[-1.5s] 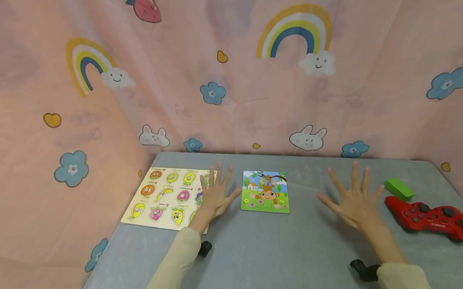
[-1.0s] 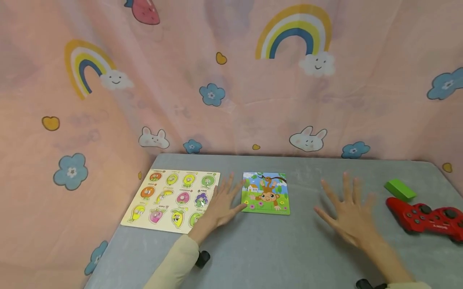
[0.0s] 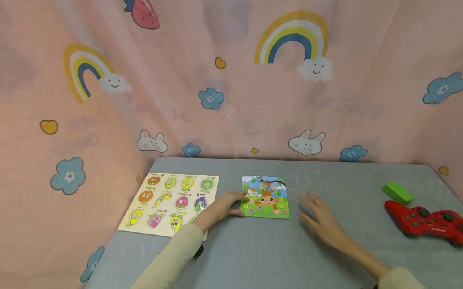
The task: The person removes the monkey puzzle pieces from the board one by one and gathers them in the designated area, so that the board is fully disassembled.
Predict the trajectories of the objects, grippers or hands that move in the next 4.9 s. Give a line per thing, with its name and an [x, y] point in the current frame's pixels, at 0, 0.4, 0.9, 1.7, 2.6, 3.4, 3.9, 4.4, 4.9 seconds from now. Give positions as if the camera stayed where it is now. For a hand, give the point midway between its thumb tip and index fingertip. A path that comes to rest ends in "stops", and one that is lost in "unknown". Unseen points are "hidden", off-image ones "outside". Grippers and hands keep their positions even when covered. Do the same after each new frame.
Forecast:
right hand: [304, 204] [299, 197] [282, 193] [269, 185] [262, 183] [256, 184] stops

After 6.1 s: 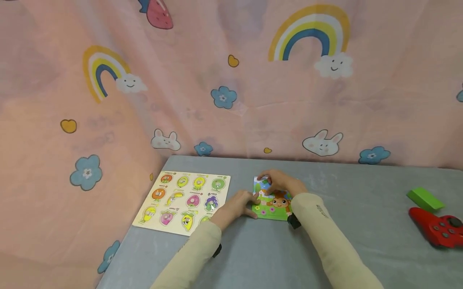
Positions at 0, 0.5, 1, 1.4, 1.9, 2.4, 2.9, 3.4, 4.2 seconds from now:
jigsaw piece with sky, tree and rooftop: [263, 185] [264, 184] [263, 184] [266, 183] [268, 183] [275, 184] [287, 188] [301, 188] [314, 187]
right hand: [268, 186] [267, 186] [267, 184] [271, 182] [275, 180] [282, 183] [296, 186] [310, 186] [323, 183]

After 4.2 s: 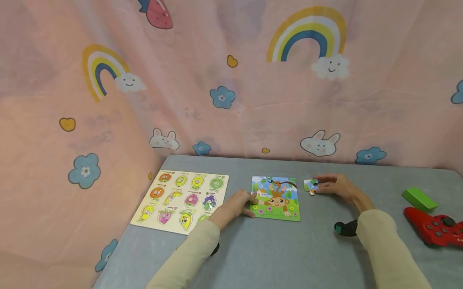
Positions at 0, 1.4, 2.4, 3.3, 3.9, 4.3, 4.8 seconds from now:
right hand: [320, 183] [324, 180] [308, 183] [287, 184] [282, 187] stops

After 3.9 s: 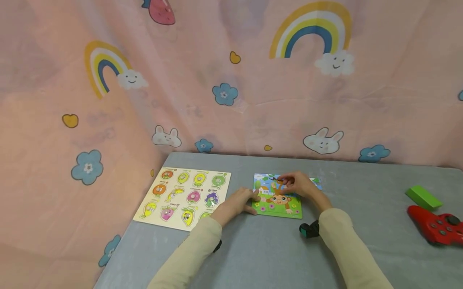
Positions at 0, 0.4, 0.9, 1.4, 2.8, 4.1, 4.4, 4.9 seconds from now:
jigsaw piece with monkey tail: [277, 181] [279, 181] [279, 181] [278, 181] [280, 182] [289, 184] [294, 184] [302, 185]
right hand: [284, 185] [283, 184] [282, 185] [282, 185] [282, 181] [296, 181] [300, 182] [309, 183]

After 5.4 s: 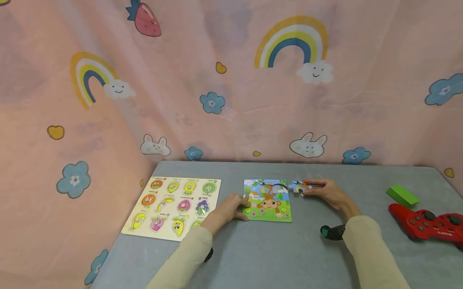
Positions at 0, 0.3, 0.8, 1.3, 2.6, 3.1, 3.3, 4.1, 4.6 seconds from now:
jigsaw piece with monkey tail: [300, 187] [308, 188] [318, 187] [321, 187] [322, 187] [323, 188] [323, 187] hidden hidden
right hand: [309, 186] [315, 187] [326, 186] [331, 186] [329, 186] [329, 186] [331, 185] [318, 181] [303, 182]

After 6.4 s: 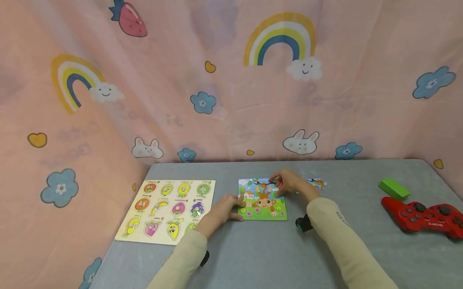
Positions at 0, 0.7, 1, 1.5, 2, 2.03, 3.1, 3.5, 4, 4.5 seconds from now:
jigsaw piece with branch and leaves: [275, 186] [275, 185] [274, 186] [273, 185] [276, 185] [277, 185] [294, 186] [300, 186] [313, 185] [328, 183]
right hand: [278, 188] [278, 187] [278, 185] [279, 184] [284, 182] [284, 182] [301, 183] [308, 182] [322, 181] [337, 179]

